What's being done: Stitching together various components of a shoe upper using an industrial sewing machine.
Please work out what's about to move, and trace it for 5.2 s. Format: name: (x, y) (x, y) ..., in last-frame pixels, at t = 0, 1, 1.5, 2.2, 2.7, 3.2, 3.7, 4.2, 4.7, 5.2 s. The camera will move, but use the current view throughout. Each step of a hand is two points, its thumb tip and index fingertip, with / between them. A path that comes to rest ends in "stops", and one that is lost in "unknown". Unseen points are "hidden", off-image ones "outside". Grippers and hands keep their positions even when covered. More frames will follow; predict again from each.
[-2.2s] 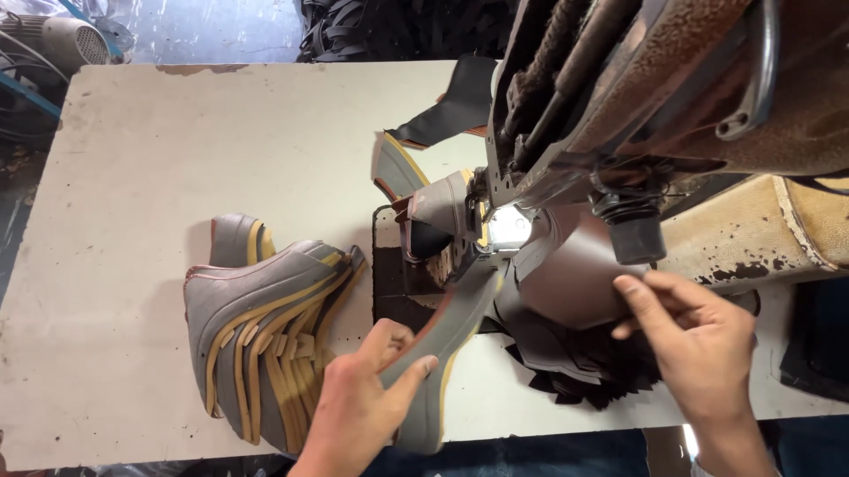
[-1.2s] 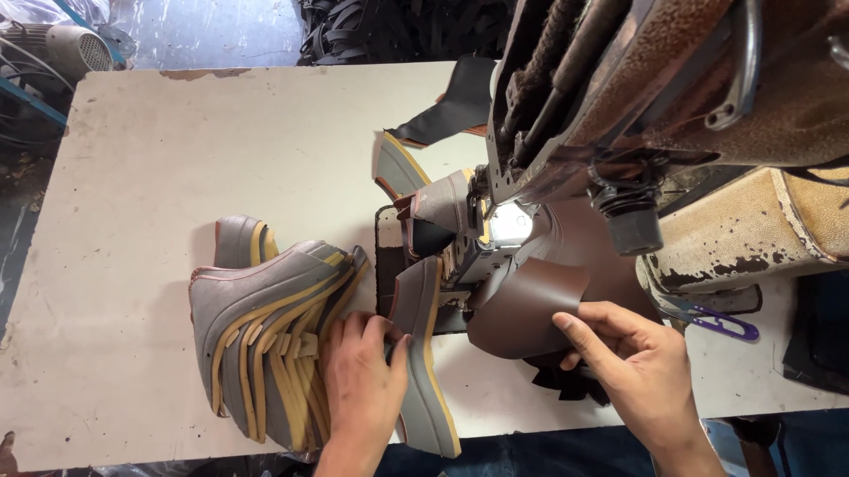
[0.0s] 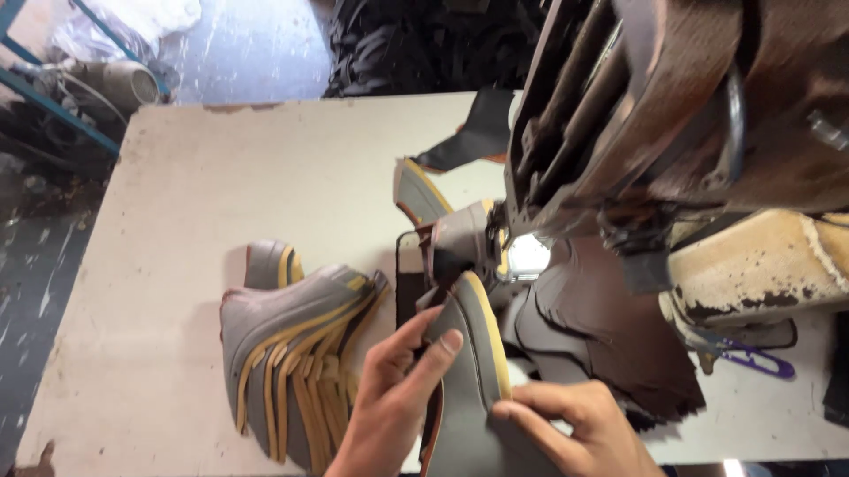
gray shoe panel with yellow trim: (467, 384) (457, 340) (464, 270) (459, 192) (431, 163) (444, 137) stops
gray shoe panel with yellow trim: hidden hidden (443, 411) (443, 411) (443, 411) (421, 395) (456, 332) (471, 348) (464, 348) (472, 298)
left hand: (450, 345)/(463, 317) (454, 268)/(465, 231) (475, 308)/(469, 237) (469, 294)/(474, 259) (474, 236)/(468, 214) (407, 384)/(390, 346) (467, 357)/(471, 343) (460, 319)/(485, 259) (452, 289)/(466, 248) (486, 334)/(473, 248)
right hand: (510, 416)/(502, 416) (487, 377)/(479, 379) (521, 325)/(512, 322) (489, 324)/(483, 325) (625, 283)/(635, 290) (651, 282)/(660, 258) (495, 374)/(482, 366) (498, 412)/(482, 384) (484, 396)/(479, 397) (520, 331)/(505, 339)

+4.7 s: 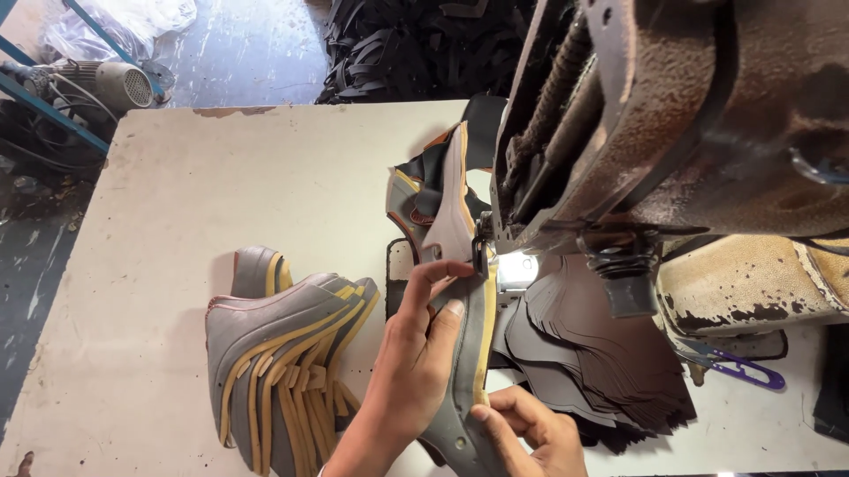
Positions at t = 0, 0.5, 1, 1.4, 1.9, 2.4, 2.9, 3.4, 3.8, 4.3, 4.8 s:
gray shoe panel with yellow trim: (462, 371) (469, 321) (459, 256) (455, 239) (432, 221) (465, 220) stops
gray shoe panel with yellow trim: (261, 322) (261, 322) (261, 322) (261, 322) (261, 322) (259, 329) (276, 394) (446, 365) (470, 383) (483, 390) (465, 411)
gray shoe panel with yellow trim: hidden hidden hidden hidden hidden hidden hidden (279, 467) (320, 431) (292, 430) (339, 378)
dark brown lining piece: (608, 338) (608, 338) (608, 338) (608, 338) (608, 338) (591, 332) (552, 363) (451, 441) (429, 436) (440, 450) hidden
left hand: (449, 314)/(464, 272) (483, 362)/(470, 273) (461, 283)/(431, 218) (470, 318)/(468, 278) (461, 282)/(454, 245) (249, 325)/(232, 348) (309, 370)/(296, 379) (449, 360)/(443, 332) (360, 431)/(314, 372) (335, 373)/(340, 340) (449, 372)/(482, 332)
right hand: (481, 419)/(477, 420) (518, 356)/(503, 363) (506, 353)/(495, 344) (491, 346)/(477, 344) (610, 302)/(640, 313) (650, 321)/(650, 300) (590, 373)/(588, 357) (486, 401)/(467, 390) (518, 403)/(502, 389) (533, 409)/(515, 394) (511, 450)/(501, 442)

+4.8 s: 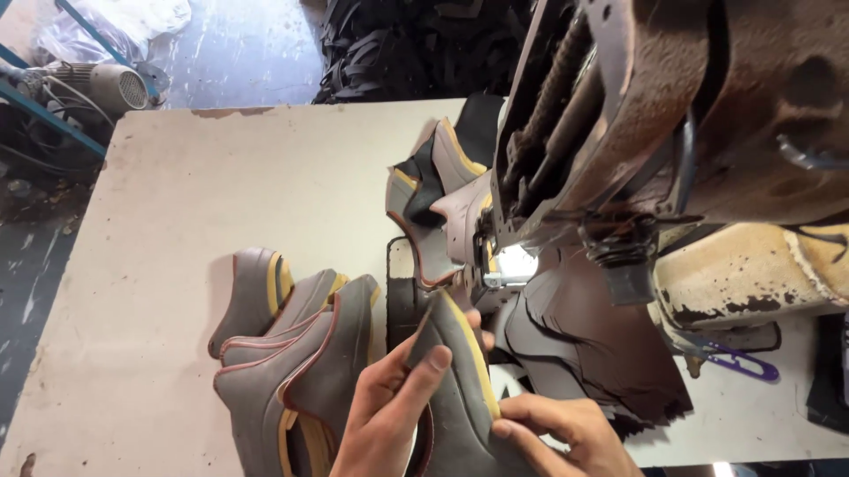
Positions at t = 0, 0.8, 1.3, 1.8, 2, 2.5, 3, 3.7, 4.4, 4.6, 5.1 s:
gray shoe panel with yellow trim: (458, 397) (455, 367) (467, 299) (452, 244) (453, 225) (426, 180) (464, 201) stops
gray shoe panel with yellow trim: (332, 371) (332, 371) (332, 371) (332, 371) (332, 371) (332, 371) (339, 365) (452, 377) (470, 372) (463, 376) (460, 344)
dark brown lining piece: (610, 331) (610, 331) (610, 331) (610, 331) (610, 331) (610, 331) (662, 279) (490, 316) hidden hidden hidden
left hand: (440, 358)/(474, 320) (459, 303)/(466, 266) (488, 346)/(471, 268) (456, 266)/(441, 218) (464, 319)/(461, 259) (467, 256)/(459, 238) (354, 359)/(309, 340) (427, 334)/(449, 312) (471, 331)/(494, 279) (471, 314)/(472, 284) (465, 284)/(468, 243)
right hand: (504, 436)/(494, 428) (482, 416)/(475, 416) (520, 340)/(510, 351) (494, 341)/(483, 338) (490, 340)/(475, 342) (611, 275)/(626, 272) (682, 285)/(686, 275) (491, 392)/(480, 396) (487, 431)/(473, 399) (477, 421)/(479, 420) (502, 362)/(494, 363)

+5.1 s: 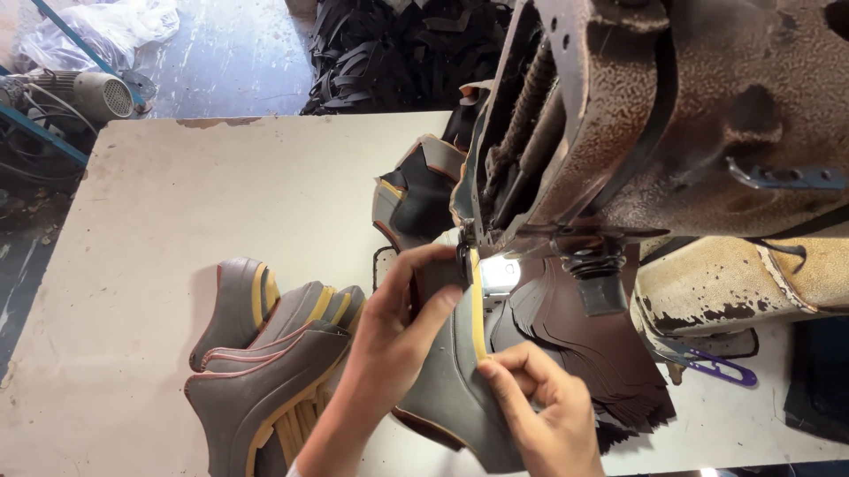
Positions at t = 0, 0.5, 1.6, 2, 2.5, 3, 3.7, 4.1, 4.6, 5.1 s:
gray shoe panel with yellow trim: (448, 358) (448, 281) (403, 208) (418, 220) stops
gray shoe panel with yellow trim: (245, 400) (245, 400) (245, 400) (267, 367) (419, 383) (441, 409) (442, 385) (430, 364) (436, 283) (432, 245)
dark brown lining piece: (594, 338) (594, 338) (594, 338) (562, 322) hidden hidden hidden hidden hidden hidden
left hand: (453, 300)/(456, 259) (443, 280)/(440, 245) (450, 295)/(427, 235) (264, 374)/(251, 357) (416, 363)/(416, 330) (411, 381)/(411, 423) (450, 310)/(458, 295) (444, 299)/(447, 271) (448, 313)/(452, 265) (448, 333)/(449, 277)
right hand: (489, 376)/(482, 377) (501, 341)/(493, 343) (624, 306)/(632, 288) (623, 333)/(618, 316) (453, 401)/(436, 397) (491, 448)/(480, 448) (461, 438)/(461, 431) (475, 399)/(468, 392) (506, 340)/(497, 339) (468, 353)/(452, 349)

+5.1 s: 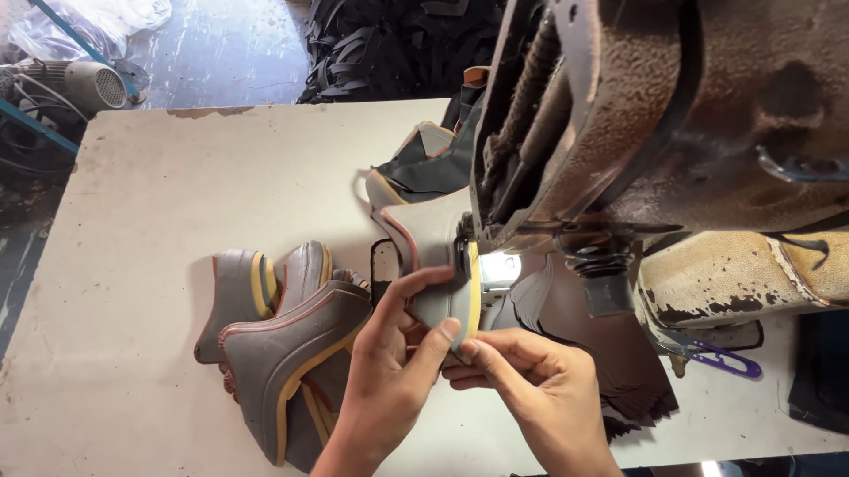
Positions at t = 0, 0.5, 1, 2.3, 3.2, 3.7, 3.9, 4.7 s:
gray shoe panel with yellow trim: (438, 245) (414, 222) (439, 144) (439, 144) (439, 144) (439, 144) (439, 144) hidden
gray shoe panel with yellow trim: (276, 355) (276, 355) (285, 354) (448, 388) (443, 299) (436, 249) (439, 229) (443, 198)
gray shoe panel with yellow trim: hidden hidden (411, 437) (411, 437) (411, 437) (411, 437) (411, 437) (400, 421)
dark brown lining piece: (600, 338) (600, 338) (581, 323) hidden hidden hidden hidden hidden
dark brown lining piece: hidden hidden hidden (606, 341) (606, 341) (606, 341) (606, 341) (641, 286)
left hand: (451, 334)/(452, 276) (459, 270)/(452, 252) (295, 354)/(280, 341) (450, 341)/(454, 298) (451, 330)/(444, 265) (449, 333)/(444, 278) (455, 321)/(455, 287) (400, 398)/(378, 367)
right hand: (472, 354)/(456, 350) (591, 312)/(613, 317) (651, 325)/(646, 315) (466, 443)/(462, 432) (500, 342)/(492, 350) (470, 368)/(462, 369) (477, 346)/(464, 350) (662, 294)/(679, 281)

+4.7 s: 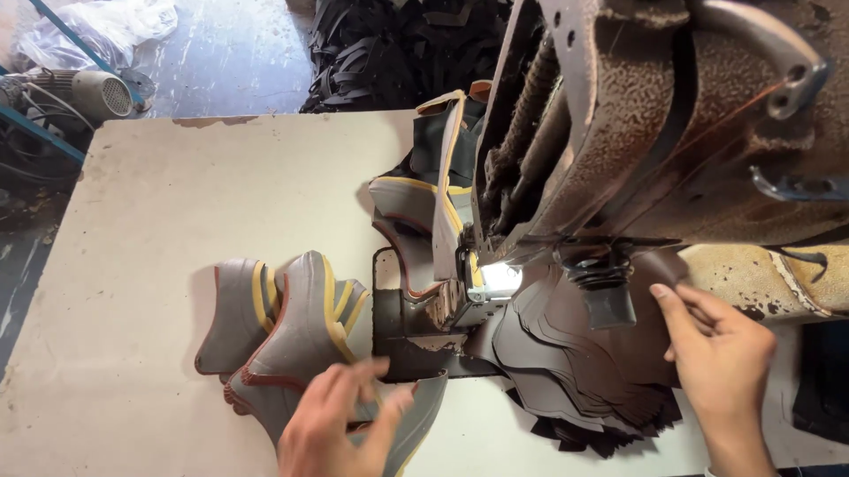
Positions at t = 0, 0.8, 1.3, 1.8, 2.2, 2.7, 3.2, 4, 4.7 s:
gray shoe panel with yellow trim: (405, 424) (448, 407) (453, 396) (447, 375) (451, 305) (448, 250) (430, 211) stops
gray shoe panel with yellow trim: (297, 342) (297, 342) (297, 342) (297, 342) (297, 342) (297, 342) (297, 342) (309, 320) (424, 381)
dark brown lining piece: hidden (614, 344) (614, 344) (614, 344) (614, 344) (614, 344) (614, 344) (634, 289) (577, 340)
left hand: (404, 401)/(382, 370) (403, 365)/(405, 409) (454, 341)/(459, 298) (449, 292)/(449, 266) (468, 342)/(457, 275) (450, 315)/(441, 262) (453, 288)/(444, 257) (315, 326)/(295, 311) (436, 402)/(397, 367)
right hand: (664, 300)/(681, 287) (497, 441)/(478, 429) (468, 446)/(468, 431) (476, 412)/(473, 415) (506, 348)/(497, 358) (480, 363)/(471, 366) (527, 318)/(508, 315) (671, 319)/(680, 301) (471, 425)/(453, 409)

